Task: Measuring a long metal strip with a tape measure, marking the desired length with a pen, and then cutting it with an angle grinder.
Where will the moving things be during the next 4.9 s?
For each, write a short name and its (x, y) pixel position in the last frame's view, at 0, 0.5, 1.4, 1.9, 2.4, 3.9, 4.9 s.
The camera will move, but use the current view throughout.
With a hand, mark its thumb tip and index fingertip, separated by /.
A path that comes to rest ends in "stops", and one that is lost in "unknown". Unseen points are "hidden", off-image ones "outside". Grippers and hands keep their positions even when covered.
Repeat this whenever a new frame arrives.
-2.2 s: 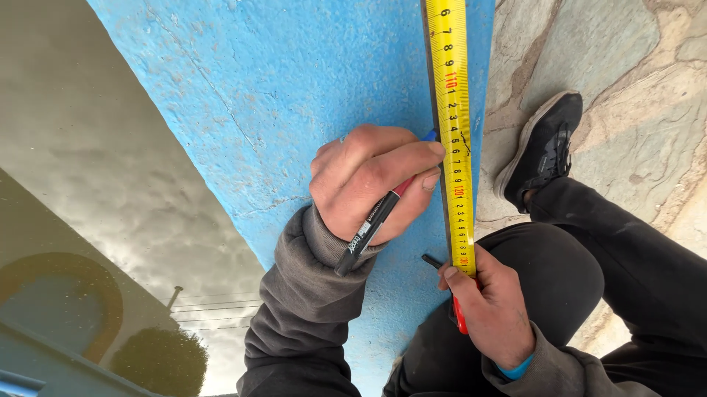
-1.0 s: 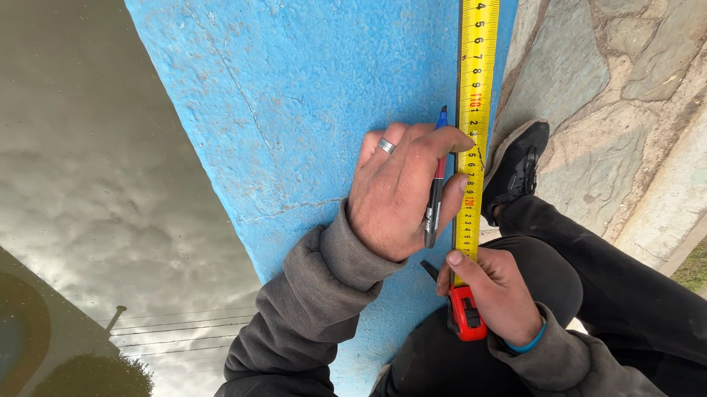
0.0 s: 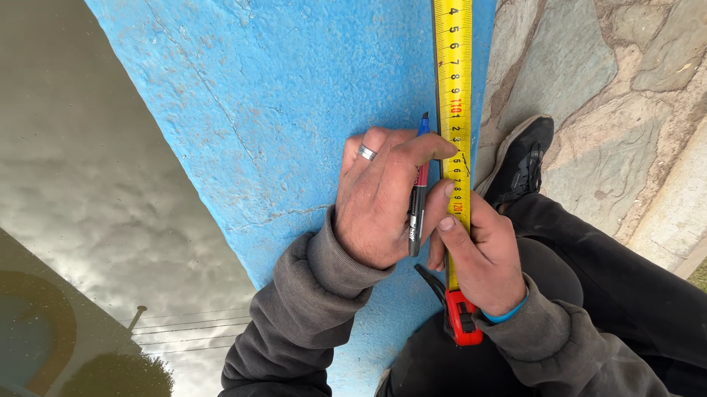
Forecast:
black marker with blue tip: (419, 192) (420, 192) (398, 239) (401, 240) (402, 238) (403, 248) (404, 251)
left hand: (447, 184)/(442, 145) (446, 186)/(444, 143) (445, 204)/(429, 192) (448, 205)/(430, 194) (447, 202)/(429, 189) (442, 207)/(430, 196) (444, 205)/(430, 196)

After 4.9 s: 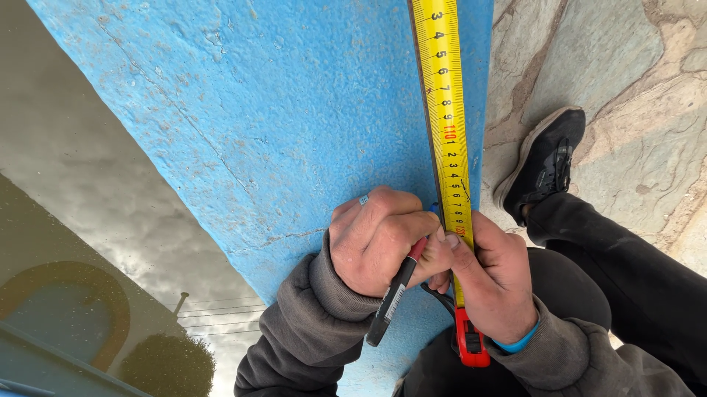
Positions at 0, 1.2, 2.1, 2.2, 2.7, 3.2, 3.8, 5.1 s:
black marker with blue tip: (400, 281) (398, 280) (386, 277) (391, 276) (409, 274) (413, 287) (414, 284) (429, 335)
red tape measure with yellow blade: (454, 185) (454, 185) (466, 182) (468, 178) (460, 177) (460, 176) (459, 174) (450, 175)
long gray metal strip: (431, 132) (431, 132) (442, 153) (443, 156) (436, 157) (437, 155) (433, 152) (425, 152)
left hand: (445, 230)/(427, 223) (441, 233)/(424, 224) (433, 221)/(414, 214) (437, 221)/(423, 215) (446, 228)/(434, 226) (442, 231)/(437, 235) (440, 226)/(435, 232) (458, 253)/(453, 266)
right hand: (447, 237)/(432, 239) (447, 237)/(432, 238) (458, 232)/(435, 233) (461, 232)/(437, 233) (461, 232)/(439, 236) (460, 231)/(440, 238) (461, 229)/(439, 232) (452, 239)/(433, 250)

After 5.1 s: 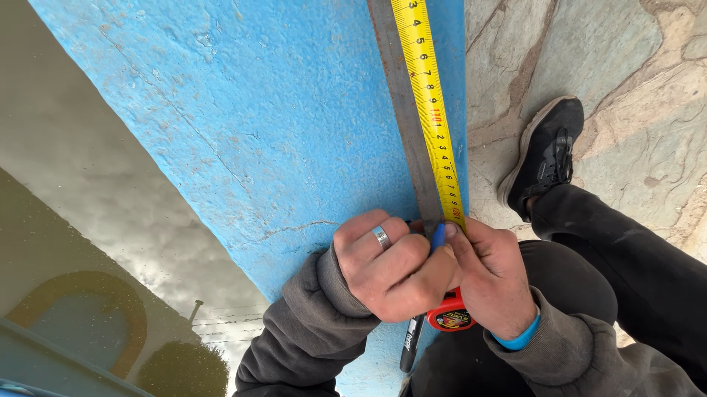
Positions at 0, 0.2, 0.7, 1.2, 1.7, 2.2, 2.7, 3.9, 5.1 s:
black marker with blue tip: (418, 318) (419, 314) (416, 282) (419, 269) (419, 268) (419, 267) (420, 275) (413, 279) (409, 279)
left hand: (446, 239)/(440, 250) (449, 240)/(444, 249) (443, 229)/(430, 226) (453, 223)/(429, 218) (453, 223)/(430, 220) (454, 223)/(428, 220) (455, 229)/(430, 224) (447, 226)/(427, 228) (445, 226)/(425, 227)

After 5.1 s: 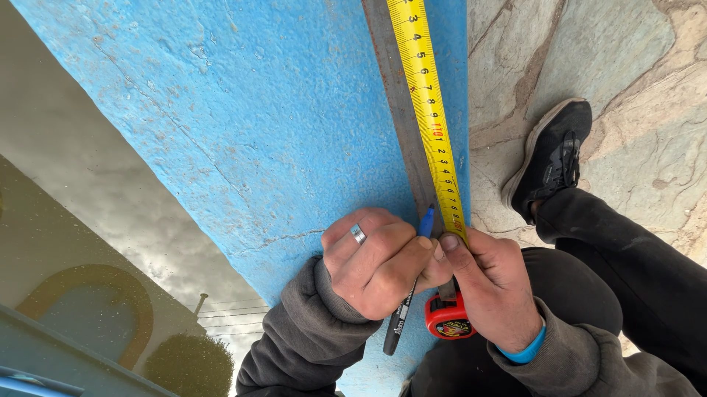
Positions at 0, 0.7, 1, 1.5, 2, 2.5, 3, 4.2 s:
black marker with blue tip: (408, 292) (391, 304) (352, 281) (413, 342) (428, 335) (436, 371) (432, 361) (429, 370)
red tape measure with yellow blade: (445, 179) (444, 177) (442, 177) (456, 201) (441, 155) (421, 130) (416, 133) (403, 166)
long gray metal strip: (411, 143) (414, 149) (413, 136) (419, 95) outside outside outside outside
left hand: (445, 238)/(425, 240) (439, 256)/(413, 253) (384, 267)/(362, 224) (450, 341)/(407, 312) (469, 332)/(420, 309) (465, 360)/(426, 359) (460, 351)/(422, 347) (456, 360)/(420, 356)
right hand: (449, 243)/(435, 257) (447, 242)/(434, 258) (444, 233)/(445, 247) (454, 244)/(462, 258) (445, 211)/(444, 227) (425, 203)/(427, 208) (422, 217)/(432, 199) (431, 229)/(432, 199)

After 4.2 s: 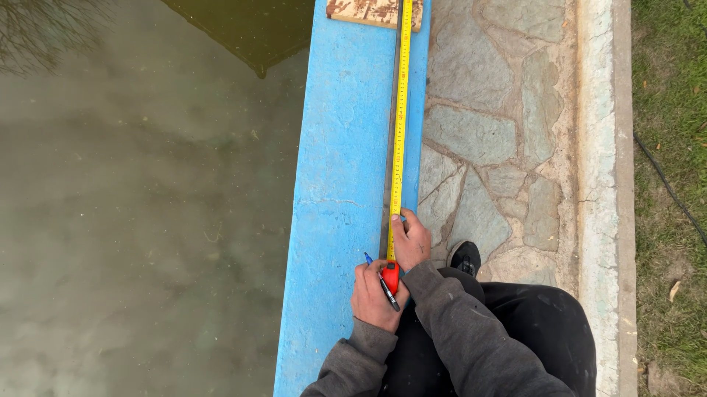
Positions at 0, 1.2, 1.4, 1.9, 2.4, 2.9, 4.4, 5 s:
black marker with blue tip: (383, 283) (380, 290) (378, 290) (341, 245) (368, 168) (371, 171) (396, 211) (396, 207)
red tape measure with yellow blade: (398, 160) (395, 213) (394, 215) (394, 211) (397, 202) (398, 210) (402, 221) (410, 216)
long gray metal strip: (391, 132) (388, 205) stops
left hand: (399, 281)/(383, 261) (402, 291)/(381, 267) (400, 292)/(381, 268) (363, 240)/(350, 226) (386, 159)/(383, 151) (390, 164)/(384, 161) (402, 207)/(401, 197) (399, 208)/(398, 206)
right hand: (397, 215)/(398, 209) (387, 249)/(387, 259) (386, 250)/(387, 262) (383, 254)/(382, 262) (384, 252)/(383, 258) (384, 258)/(385, 263) (390, 267)/(393, 264) (390, 262)/(393, 264)

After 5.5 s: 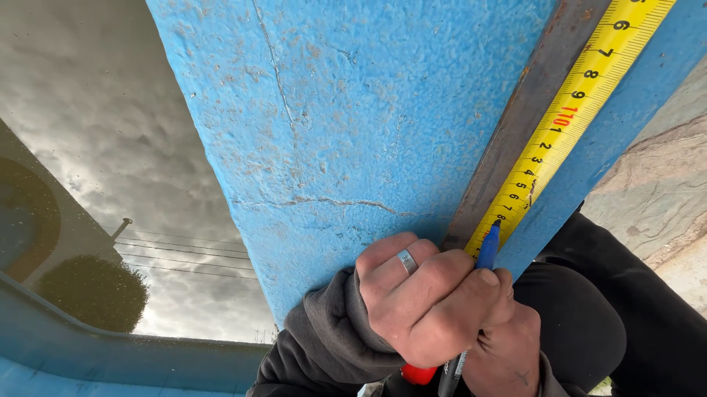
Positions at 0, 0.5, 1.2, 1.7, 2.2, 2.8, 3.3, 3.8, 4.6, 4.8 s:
black marker with blue tip: (471, 309) (453, 309) (449, 302) (466, 296) (460, 294) (465, 298) stops
red tape measure with yellow blade: (518, 177) (524, 177) (521, 176) (516, 177) (509, 177) (505, 180) stops
left hand: (502, 262)/(483, 276) (483, 250)/(464, 268) (486, 258)/(459, 262) (497, 248)/(477, 258) (493, 245)/(470, 258) (491, 242)/(479, 258) stops

